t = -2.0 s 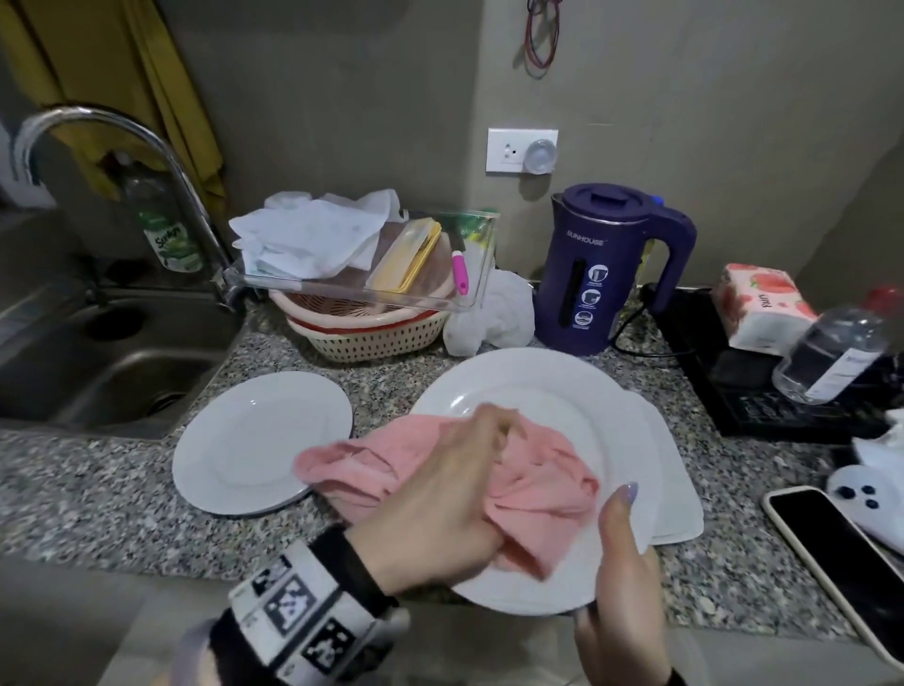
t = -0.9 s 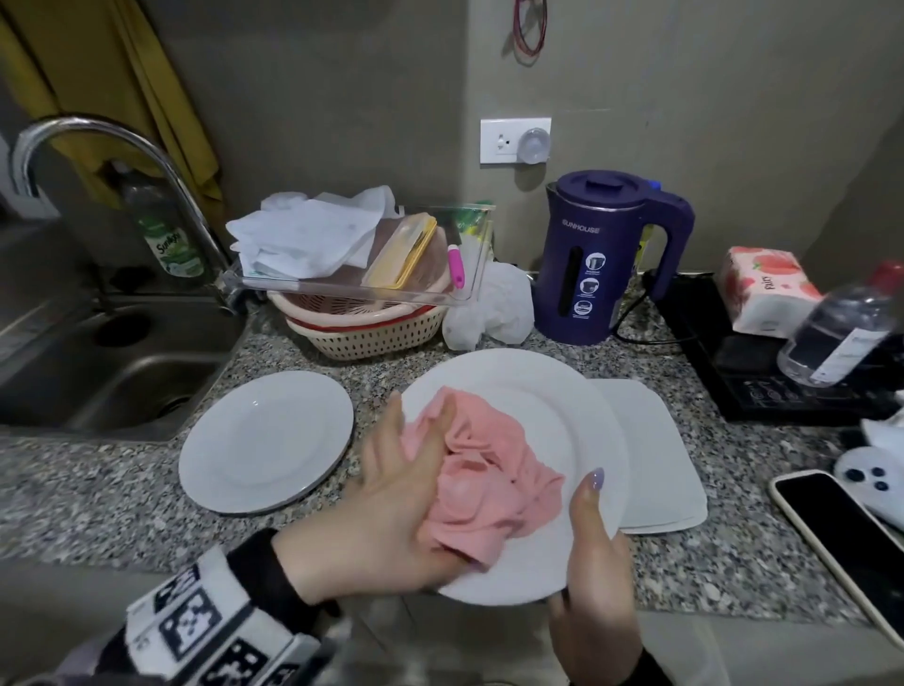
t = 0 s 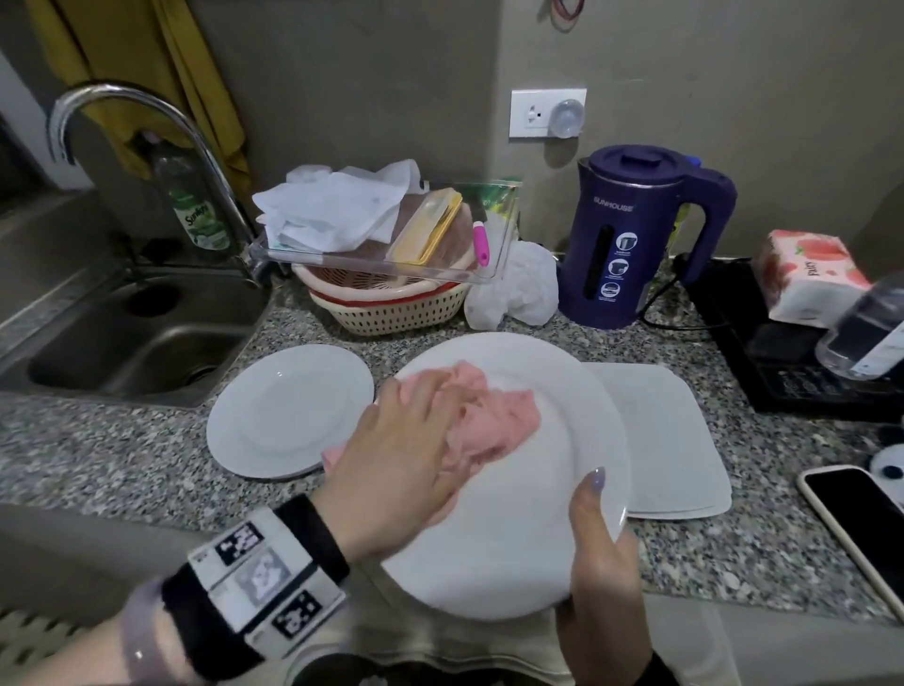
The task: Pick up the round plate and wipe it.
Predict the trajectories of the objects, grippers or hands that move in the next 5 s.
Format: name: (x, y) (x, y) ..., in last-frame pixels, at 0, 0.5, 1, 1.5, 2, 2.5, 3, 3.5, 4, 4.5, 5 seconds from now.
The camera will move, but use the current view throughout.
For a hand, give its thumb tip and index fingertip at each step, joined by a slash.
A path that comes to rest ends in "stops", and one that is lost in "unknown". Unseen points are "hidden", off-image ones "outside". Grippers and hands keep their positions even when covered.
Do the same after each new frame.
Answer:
white round plate: (501, 475) (552, 417) (487, 478) (512, 448) (477, 406) (465, 418) (458, 394) (440, 387) (496, 387) (489, 372) (602, 397)
pink cloth: (459, 421) (484, 435) (546, 469) (541, 475) (511, 422) (511, 397) (638, 389) (588, 358) (542, 312) (463, 432) (813, 450)
left hand: (479, 462)/(479, 397) (512, 488)/(510, 402) (553, 556)/(512, 398) (408, 413)/(436, 411) (388, 391)/(392, 369) (385, 385)/(383, 360) (372, 395)/(366, 367) (351, 383)/(354, 349) (431, 351)/(443, 355) (404, 353)/(428, 359) (524, 372)/(530, 370)
right hand: (582, 475)/(558, 475) (635, 450)/(605, 418) (544, 500)/(527, 473) (571, 504)/(549, 454) (577, 364)/(650, 277) (515, 484)/(480, 392) (576, 389)/(625, 375) (554, 435)/(608, 309) (522, 406)/(505, 296) (500, 523)/(432, 435) (801, 464)/(809, 430)

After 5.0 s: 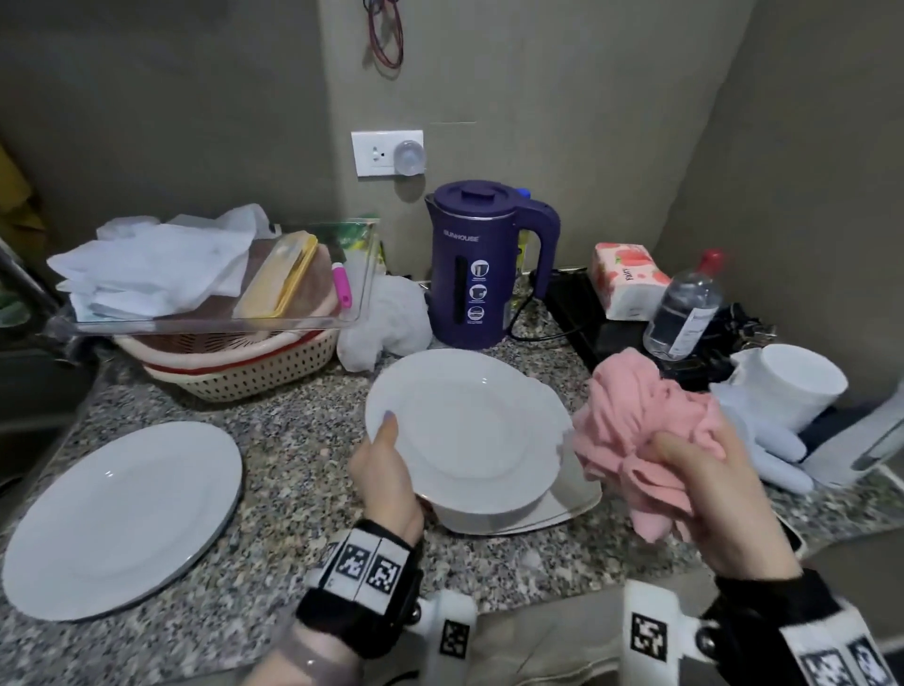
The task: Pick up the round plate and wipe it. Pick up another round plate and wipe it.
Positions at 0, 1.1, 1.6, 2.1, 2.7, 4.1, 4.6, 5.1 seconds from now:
white round plate: (468, 430) (500, 433) (495, 441) (498, 447) (479, 470) stops
white round plate: (124, 518) (124, 518) (124, 518) (124, 518) (146, 509) (289, 479) (345, 472) (324, 472)
pink cloth: (643, 438) (614, 456) (586, 461) (586, 481) (535, 482) (303, 430) (374, 407) (303, 517)
left hand: (398, 414)/(404, 411) (433, 435)/(436, 435) (441, 468)/(431, 469) (439, 458)/(409, 498) (75, 572)/(41, 580) (150, 487)/(174, 453) (227, 469)/(240, 435) (207, 483)/(244, 452)
right hand: (636, 453)/(637, 421) (606, 472)/(615, 447) (579, 480)/(587, 461) (575, 495)/(578, 474) (517, 489)/(517, 491) (313, 458)/(307, 364) (384, 509)/(352, 412) (345, 632)/(284, 507)

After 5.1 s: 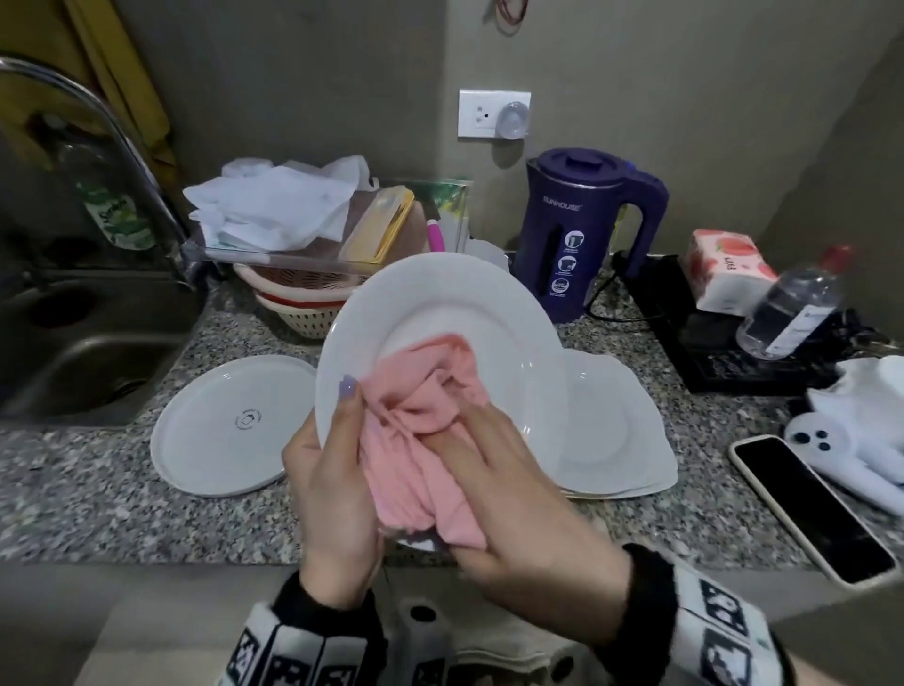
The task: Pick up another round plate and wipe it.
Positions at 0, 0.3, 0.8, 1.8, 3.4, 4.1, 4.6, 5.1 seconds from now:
white round plate: (442, 399) (461, 416) (445, 387) (483, 415) (391, 321) (432, 335) (499, 403) (496, 424)
pink cloth: (421, 436) (418, 376) (596, 405) (508, 322) (573, 356) (613, 305) (503, 312) (617, 333)
left hand: (351, 388)/(377, 369) (373, 381)/(389, 379) (325, 382)/(345, 349) (387, 381)/(409, 367) (280, 358)/(286, 317) (339, 332)/(342, 306) (423, 372)/(436, 393) (393, 387)/(419, 374)
right hand: (450, 542)/(406, 423) (441, 479)/(418, 368) (547, 397)/(543, 387) (509, 407)/(505, 309) (522, 348)/(515, 337) (575, 356)/(627, 285) (497, 371)/(495, 318) (593, 333)/(602, 299)

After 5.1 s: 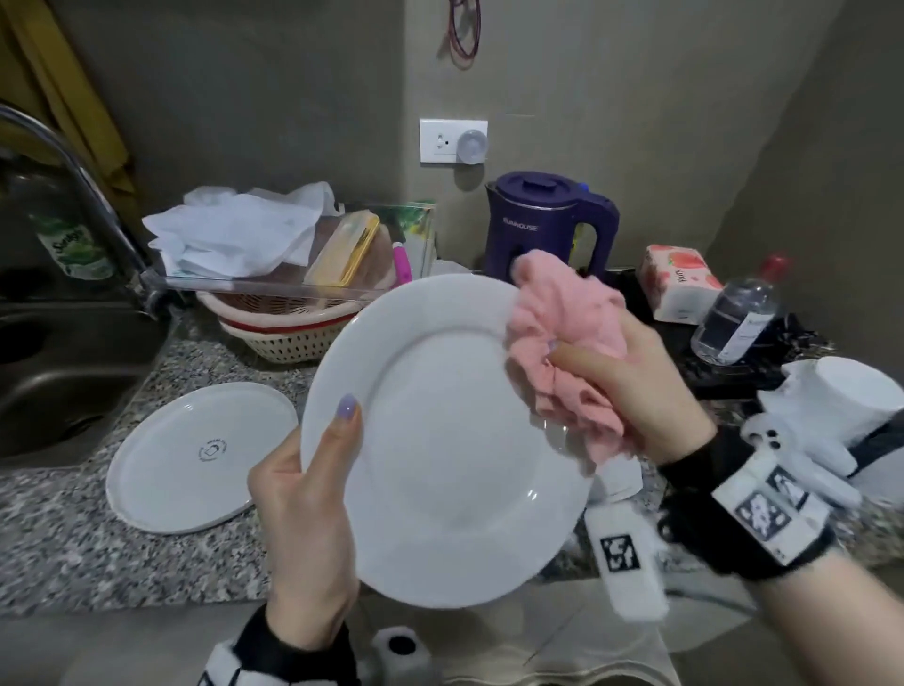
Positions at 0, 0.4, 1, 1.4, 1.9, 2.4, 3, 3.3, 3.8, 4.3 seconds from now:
white round plate: (449, 440) (450, 380) (423, 339) (440, 351) (455, 357) (481, 414) (429, 418) (453, 442) (444, 450) (419, 415)
pink cloth: (569, 347) (576, 442) (522, 443) (584, 386) (597, 379) (435, 469) (475, 442) (491, 376) (416, 505) (518, 472)
left hand: (351, 408)/(377, 395) (372, 383)/(373, 366) (353, 368)/(340, 343) (324, 345)/(322, 322) (336, 313)/(359, 286) (375, 387)/(398, 388) (336, 392)/(351, 376) (361, 413)/(388, 412) (355, 418)/(384, 433) (318, 425)/(318, 401)
right hand: (546, 348)/(555, 315) (556, 430)/(539, 397) (500, 420)/(508, 434) (558, 375)/(555, 353) (565, 386)/(561, 360) (437, 528)/(418, 466) (499, 504)/(464, 474) (505, 439)/(481, 411) (412, 598)/(386, 527) (511, 464)/(489, 457)

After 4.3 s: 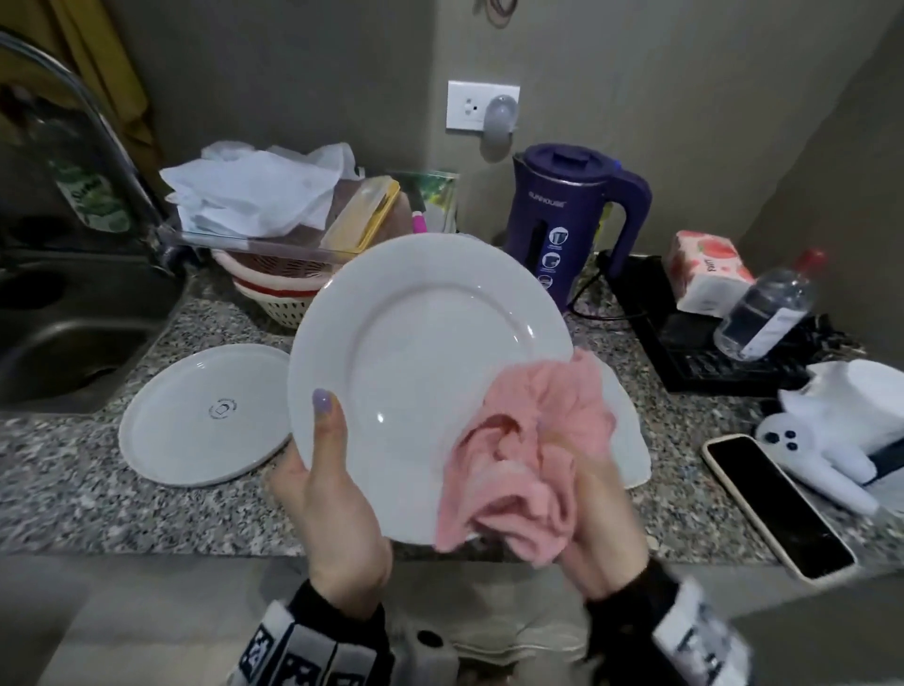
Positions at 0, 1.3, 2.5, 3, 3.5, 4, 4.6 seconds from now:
white round plate: (431, 388) (482, 343) (495, 463) (503, 486) (500, 487) (480, 432) (478, 359)
pink cloth: (527, 453) (549, 447) (538, 475) (537, 496) (513, 467) (626, 361) (644, 395)
left hand: (328, 390)/(329, 366) (375, 359)/(359, 313) (412, 437)/(423, 430) (421, 443)/(438, 438) (422, 441)/(438, 434) (400, 413)/(424, 406) (360, 331)/(355, 296)
right hand: (521, 444)/(498, 436) (552, 435)/(540, 407) (551, 494)/(530, 388) (551, 529)/(506, 440) (523, 503)/(500, 424) (575, 402)/(577, 350) (579, 401)/(594, 368)

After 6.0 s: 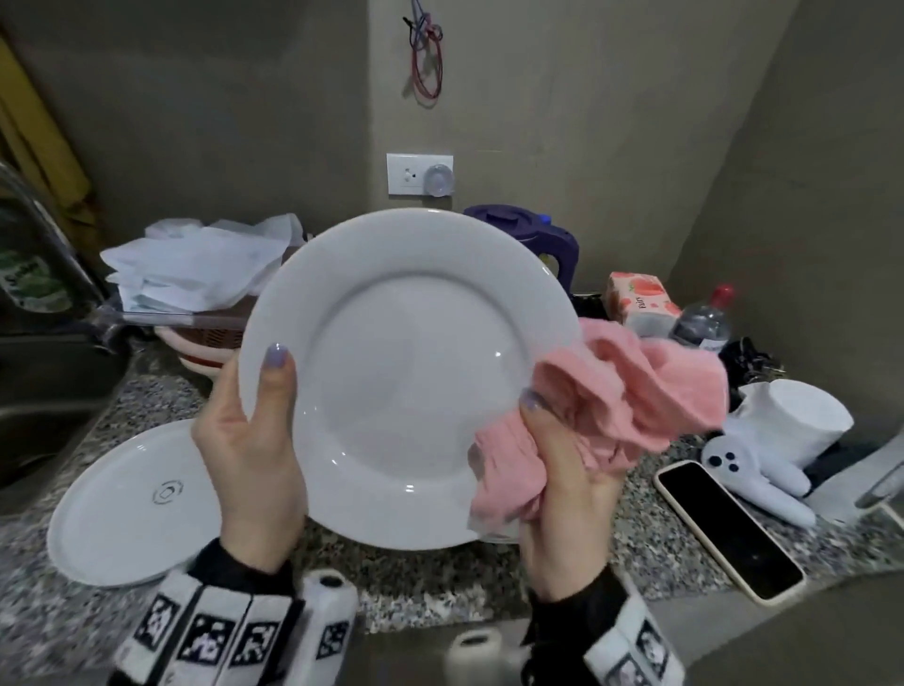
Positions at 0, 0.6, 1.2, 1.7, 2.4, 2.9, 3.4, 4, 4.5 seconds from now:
white round plate: (412, 379) (377, 404) (399, 469) (399, 471) (391, 486) (356, 421) (372, 413) (406, 499) (391, 477)
pink cloth: (600, 410) (516, 489) (342, 529) (383, 463) (371, 480) (500, 503) (531, 394) (461, 373) (551, 489)
left hand: (269, 348)/(283, 322) (259, 423)/(256, 386) (302, 434)/(325, 432) (300, 442)/(330, 433) (302, 446)/(324, 484) (247, 454)/(247, 410) (287, 428)/(292, 388) (314, 473)/(346, 467) (283, 477)/(288, 463)
right hand: (529, 413)/(548, 380) (472, 492)/(471, 471) (390, 557)/(350, 434) (432, 485)/(392, 408) (415, 511)/(376, 401) (446, 498)/(439, 478) (492, 450)/(479, 436) (486, 426)/(473, 344) (486, 502)/(474, 487)

